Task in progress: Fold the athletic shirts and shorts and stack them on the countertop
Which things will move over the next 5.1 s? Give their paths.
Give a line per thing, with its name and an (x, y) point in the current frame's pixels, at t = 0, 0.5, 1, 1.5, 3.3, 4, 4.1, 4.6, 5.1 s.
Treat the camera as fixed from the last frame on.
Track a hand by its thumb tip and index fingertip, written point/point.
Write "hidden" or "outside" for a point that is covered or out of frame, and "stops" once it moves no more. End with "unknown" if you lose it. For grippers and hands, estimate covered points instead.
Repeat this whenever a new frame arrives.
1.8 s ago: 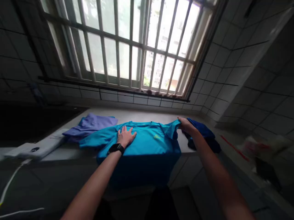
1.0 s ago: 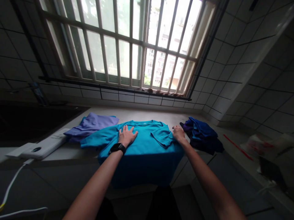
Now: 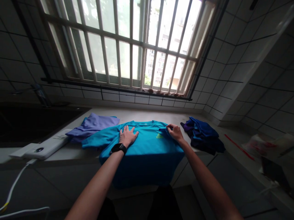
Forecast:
turquoise athletic shirt: (142, 147) (142, 146) (142, 147) (142, 147) (144, 149) (148, 152) (146, 150) stops
left hand: (137, 131)/(133, 127) (137, 131)/(133, 127) (137, 131)/(133, 127) (137, 131)/(133, 127) (106, 133)/(99, 130) (114, 136)/(114, 133) (118, 140)/(111, 140) (112, 141)/(109, 140) (97, 129)/(90, 124)
right hand: (168, 127)/(165, 129) (174, 130)/(172, 130) (168, 128)/(165, 131) (171, 135)/(168, 135) (160, 135)/(161, 130) unknown

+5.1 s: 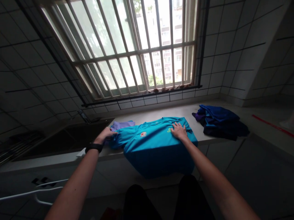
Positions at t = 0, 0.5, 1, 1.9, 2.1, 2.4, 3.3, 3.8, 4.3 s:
turquoise athletic shirt: (158, 144) (159, 144) (160, 143) (159, 144) (160, 147) (159, 149) (154, 137) (158, 133) (159, 134)
left hand: (119, 132)/(114, 129) (128, 120)/(125, 118) (143, 141)/(143, 137) (138, 136)/(139, 132) (138, 141)/(138, 134) (140, 140)/(137, 136) (135, 138)/(131, 136) (140, 135)/(140, 134) (132, 146)/(139, 138)
right hand: (171, 128)/(172, 124) (172, 128)/(172, 124) (172, 128)/(172, 124) (171, 127)/(173, 126) (179, 125)/(178, 120) (178, 130)/(178, 127) (179, 129)/(177, 129) (182, 128)/(176, 127) (194, 138)/(184, 132)

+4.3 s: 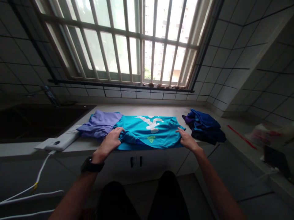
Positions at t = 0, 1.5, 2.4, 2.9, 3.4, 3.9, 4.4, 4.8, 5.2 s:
turquoise athletic shirt: (149, 132) (148, 133) (153, 134) (152, 147) (155, 127) (156, 127) (154, 127) (153, 127) (150, 128)
left hand: (118, 142)/(126, 133) (136, 132)/(135, 127) (129, 156)/(133, 138) (114, 157)/(125, 151) (134, 114)/(131, 115) (146, 135)/(149, 129) (147, 133)/(146, 127) (146, 133)/(144, 128) (148, 138)/(140, 133)
right hand: (182, 140)/(174, 133) (158, 125)/(162, 122) (167, 154)/(169, 151) (167, 160)/(162, 157) unknown

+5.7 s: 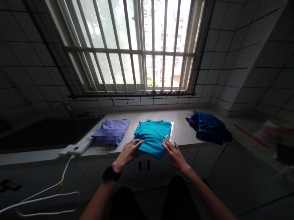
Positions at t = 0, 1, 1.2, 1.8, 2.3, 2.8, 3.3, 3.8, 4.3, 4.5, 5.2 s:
turquoise athletic shirt: (153, 137) (152, 136) (148, 138) (112, 117) (113, 132) stops
royal blue athletic shirt: (209, 121) (209, 121) (209, 121) (209, 121) (209, 121) (209, 121) (209, 121) (209, 121) (209, 121) (206, 120) (173, 112)
left hand: (140, 154)/(144, 142) (146, 138)/(142, 132) (143, 139)/(136, 133) (108, 124)/(103, 123) (112, 141)/(109, 142) (134, 138)/(137, 138) stops
right hand: (171, 154)/(160, 144) (165, 135)/(166, 130) (161, 136)/(164, 135) (126, 106)/(125, 100) (110, 135)/(111, 132) (155, 133)/(152, 131) (165, 135)/(163, 135) (165, 135)/(163, 136) (183, 122)/(182, 119) (204, 119)/(210, 115) (184, 70)/(183, 74)

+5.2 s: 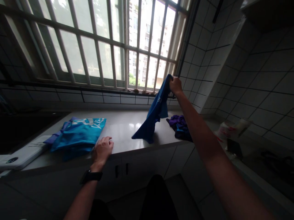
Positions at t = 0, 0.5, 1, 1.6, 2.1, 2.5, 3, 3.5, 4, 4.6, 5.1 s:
royal blue athletic shirt: (155, 113) (136, 139) stops
left hand: (110, 141)/(112, 139) (110, 142)/(112, 139) (109, 143)/(111, 139) (109, 143)/(112, 140) (109, 143)/(112, 141) (109, 143)/(112, 142) (109, 143)/(112, 142) (109, 143)/(112, 142) (109, 143)/(112, 143) (117, 141)/(115, 137) (128, 142)/(129, 141)
right hand: (168, 75)/(166, 78) (139, 129)/(141, 124) (143, 127)/(140, 128) (145, 129)/(145, 127) (145, 133)/(143, 132) (145, 133)/(143, 132) (145, 133)/(143, 132) (145, 133)/(143, 132) (145, 133)/(143, 132) (146, 128)/(143, 127) (141, 130)/(141, 130)

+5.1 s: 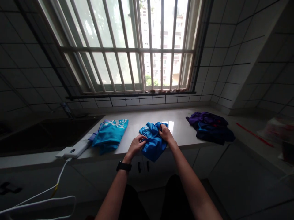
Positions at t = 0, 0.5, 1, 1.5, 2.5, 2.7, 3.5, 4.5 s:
royal blue athletic shirt: (153, 140) (155, 141) (154, 141) (155, 140) (156, 140) (155, 140) (155, 141) (155, 154)
right hand: (159, 129)/(159, 129) (159, 129)/(159, 130) (159, 129)/(159, 130) (159, 129)/(159, 130) (159, 129)/(158, 129) (159, 128)/(158, 126) (159, 130)/(156, 129) (147, 113)/(147, 115)

